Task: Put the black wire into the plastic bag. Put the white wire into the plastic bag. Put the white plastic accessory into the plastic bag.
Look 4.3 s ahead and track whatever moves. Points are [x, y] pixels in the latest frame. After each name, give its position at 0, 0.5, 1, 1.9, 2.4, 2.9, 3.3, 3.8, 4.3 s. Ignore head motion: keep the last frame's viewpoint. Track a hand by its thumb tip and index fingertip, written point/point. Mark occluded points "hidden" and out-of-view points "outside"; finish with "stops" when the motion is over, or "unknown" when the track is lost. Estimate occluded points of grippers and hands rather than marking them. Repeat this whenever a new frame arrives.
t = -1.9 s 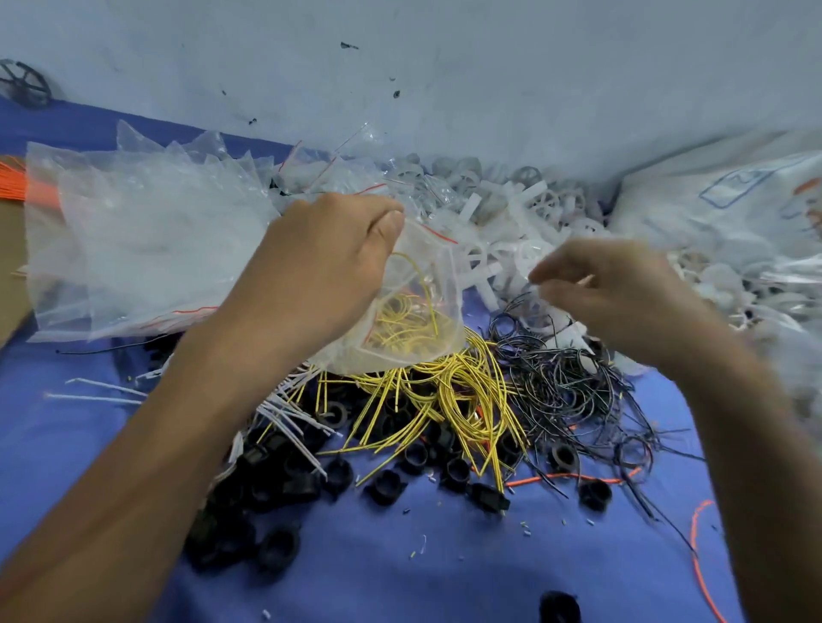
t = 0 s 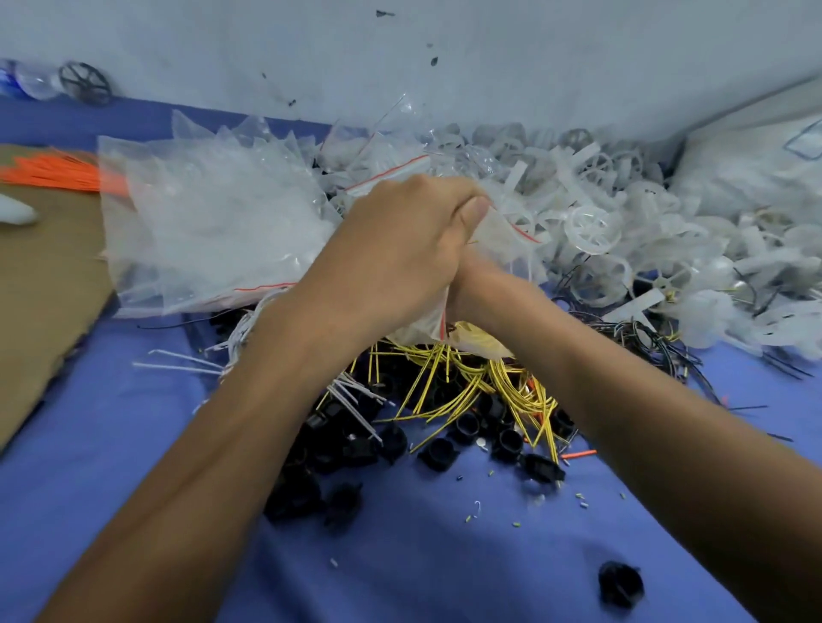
clear zip bag with red strip: [495, 270] [445, 246] [451, 233] [480, 259] [544, 281] [469, 259] [470, 259] [468, 260] [407, 191]
coiled yellow wire: hidden [436, 279] [440, 262] [460, 285] [458, 283] [457, 280] [461, 286] [463, 284] hidden
coiled black wire: hidden [432, 277] [436, 268] [459, 294] [450, 291] [442, 289] [448, 294] [445, 293] hidden
left hand: [484, 193]/[488, 206] [426, 143]/[418, 177] [423, 132]/[425, 161] [465, 160]/[464, 189] [521, 210]/[547, 197] [449, 143]/[464, 149] [449, 154]/[466, 161] [450, 151]/[462, 175] [465, 29]/[467, 59]
right hand: [418, 289]/[409, 273] [351, 446]/[338, 445] [330, 339]/[333, 333] [653, 284]/[593, 289] [527, 221]/[488, 209] [591, 233]/[571, 217] [584, 249]/[592, 230] [728, 169]/[693, 163] [460, 109]/[458, 108]

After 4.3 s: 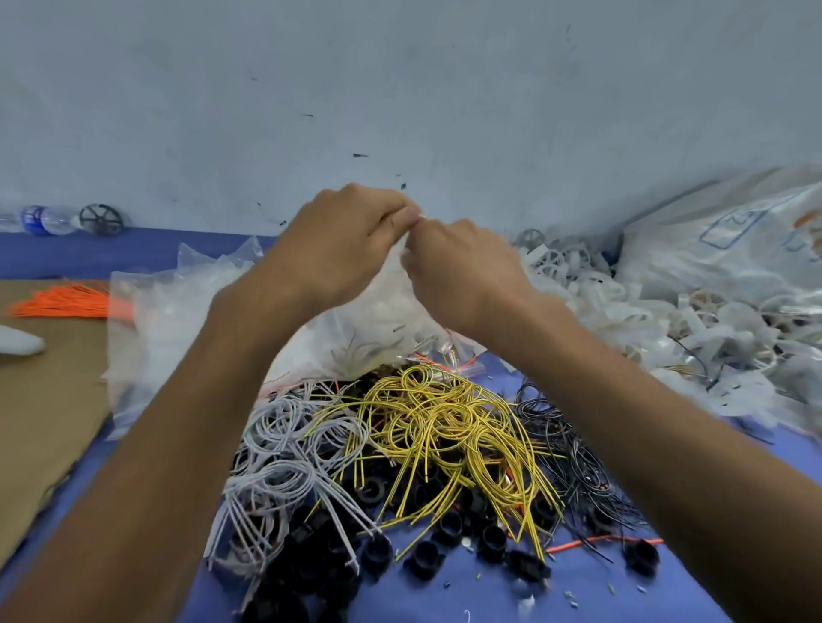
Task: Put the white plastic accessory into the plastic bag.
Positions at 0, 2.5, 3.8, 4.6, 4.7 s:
clear zip bag with red strip: [379, 315] [412, 334] [408, 349] [411, 363] [416, 360]
white plastic wheel accessory: hidden [395, 360] [403, 380] stops
left hand: [413, 206]/[419, 219] [377, 243]/[398, 243] [394, 258]/[409, 272] [436, 303]/[439, 260] [446, 313]/[433, 262]
right hand: [417, 252]/[416, 248] [445, 285]/[444, 305] [430, 317]/[408, 299] [454, 317]/[453, 317] [471, 308]/[455, 311]

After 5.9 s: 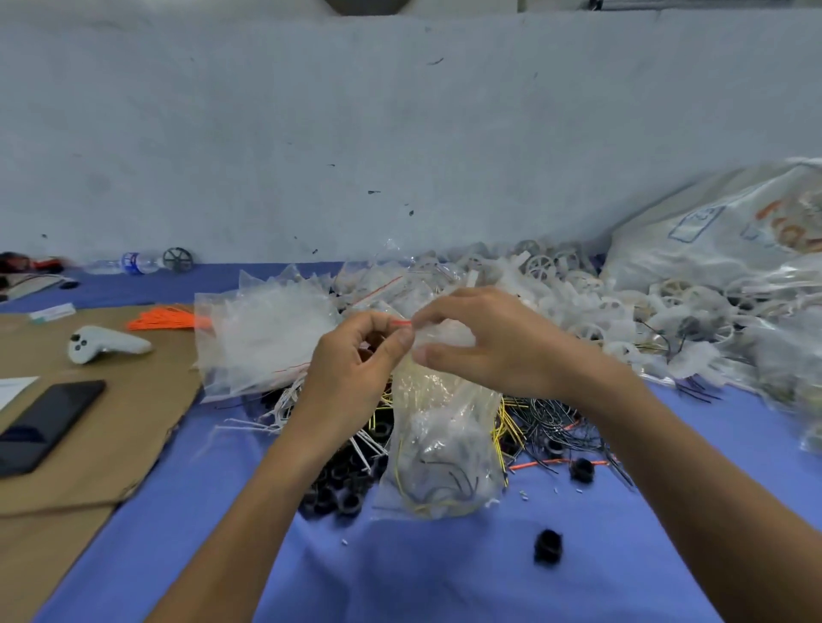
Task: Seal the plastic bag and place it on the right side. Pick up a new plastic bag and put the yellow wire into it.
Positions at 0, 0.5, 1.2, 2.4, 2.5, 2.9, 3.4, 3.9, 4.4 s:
clear zip bag with red strip: [441, 424] [439, 424] [441, 427] outside outside [739, 384] stops
clear zip bag with red strip: hidden hidden hidden [389, 324] [389, 324] [389, 324] [317, 312] [395, 321] [446, 330]
coiled black wire: [446, 478] [438, 486] [435, 496] hidden hidden hidden hidden hidden hidden
left hand: [410, 329]/[413, 330] [390, 343]/[392, 340] [364, 357]/[365, 358] [483, 311]/[500, 300] [473, 326]/[489, 316] [292, 372]/[291, 355] [282, 360]/[280, 347] [380, 291]/[404, 279] [434, 313]/[451, 302]
right hand: [413, 345]/[409, 325] [396, 342]/[408, 341] [515, 351]/[539, 354] [804, 398]/outside [770, 410]/[788, 372] [709, 411]/[725, 404] [435, 341]/[423, 338] [408, 315]/[404, 321] [405, 352]/[404, 341]

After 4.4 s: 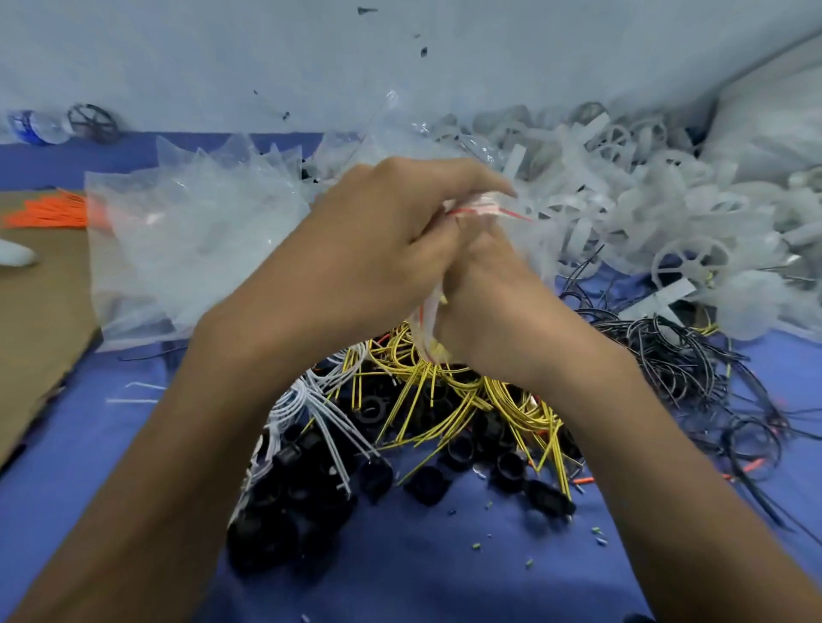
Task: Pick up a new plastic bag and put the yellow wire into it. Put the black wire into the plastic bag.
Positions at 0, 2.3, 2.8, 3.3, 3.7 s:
clear zip bag with red strip: [501, 257] [519, 283] [459, 252] [380, 212] [408, 258]
coiled yellow wire: hidden hidden hidden [380, 268] [418, 293]
coiled black wire: hidden hidden hidden [596, 264] [711, 89]
left hand: [475, 218]/[512, 194] [495, 201]/[536, 190] unknown
right hand: [411, 286]/[411, 263] [420, 317]/[403, 308] [622, 172]/[610, 156] [624, 240]/[595, 247] [750, 81]/[742, 77]

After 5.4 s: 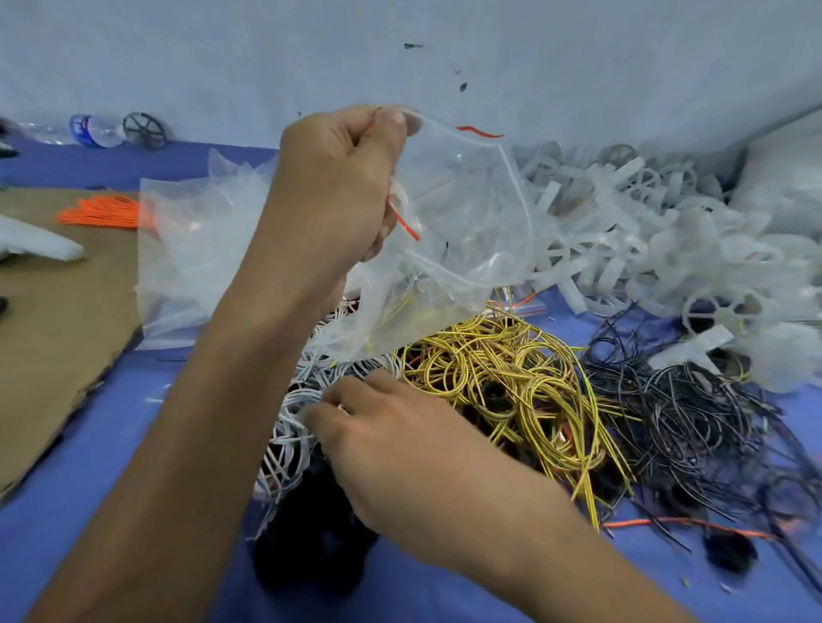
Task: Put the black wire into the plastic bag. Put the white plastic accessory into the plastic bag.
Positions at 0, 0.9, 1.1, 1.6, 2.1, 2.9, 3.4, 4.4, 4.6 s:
clear zip bag with red strip: [437, 244] [443, 242] [441, 250] [461, 304] [427, 236] [451, 246] [454, 259] [477, 250] [462, 258]
coiled yellow wire: [405, 321] [404, 315] [407, 318] [459, 348] [429, 310] [435, 319] [443, 318] [453, 303] [444, 317]
coiled black wire: hidden hidden hidden hidden [418, 276] [416, 292] [413, 294] [404, 303] hidden
coiled white wire: [321, 385] hidden hidden hidden [374, 313] [370, 322] [379, 326] stops
black plastic ring: [495, 394] [495, 394] [495, 394] [495, 394] [495, 394] [530, 360] [475, 265] hidden hidden
left hand: [390, 113]/[421, 127] [395, 115]/[429, 126] [411, 132]/[445, 139] [503, 173]/[528, 172] [361, 85]/[395, 89] [403, 86]/[441, 87] [423, 85]/[460, 89] [448, 96]/[475, 89] [446, 96]/[472, 100]

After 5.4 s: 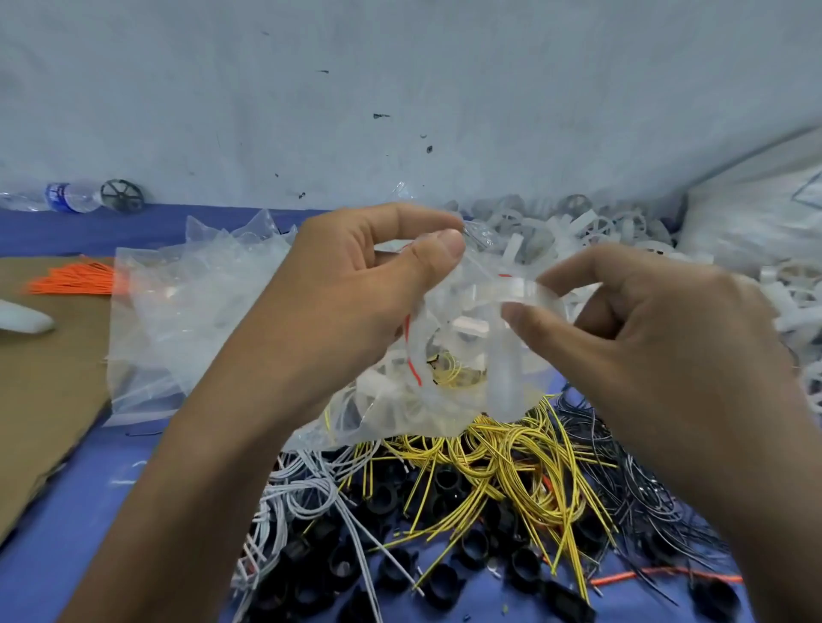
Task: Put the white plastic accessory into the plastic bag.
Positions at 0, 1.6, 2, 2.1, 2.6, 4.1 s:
clear zip bag with red strip: [424, 360] [395, 313] [401, 316] [404, 317] [401, 320] [449, 336]
coiled yellow wire: [450, 372] hidden hidden hidden hidden [390, 431]
white plastic wheel accessory: [475, 353] [381, 359] [384, 364] [386, 363] [381, 370] [454, 400]
left hand: [458, 236]/[470, 230] [345, 175]/[369, 164] [360, 181]/[384, 168] [362, 183]/[389, 171] [360, 182]/[384, 168] [361, 151]/[388, 124]

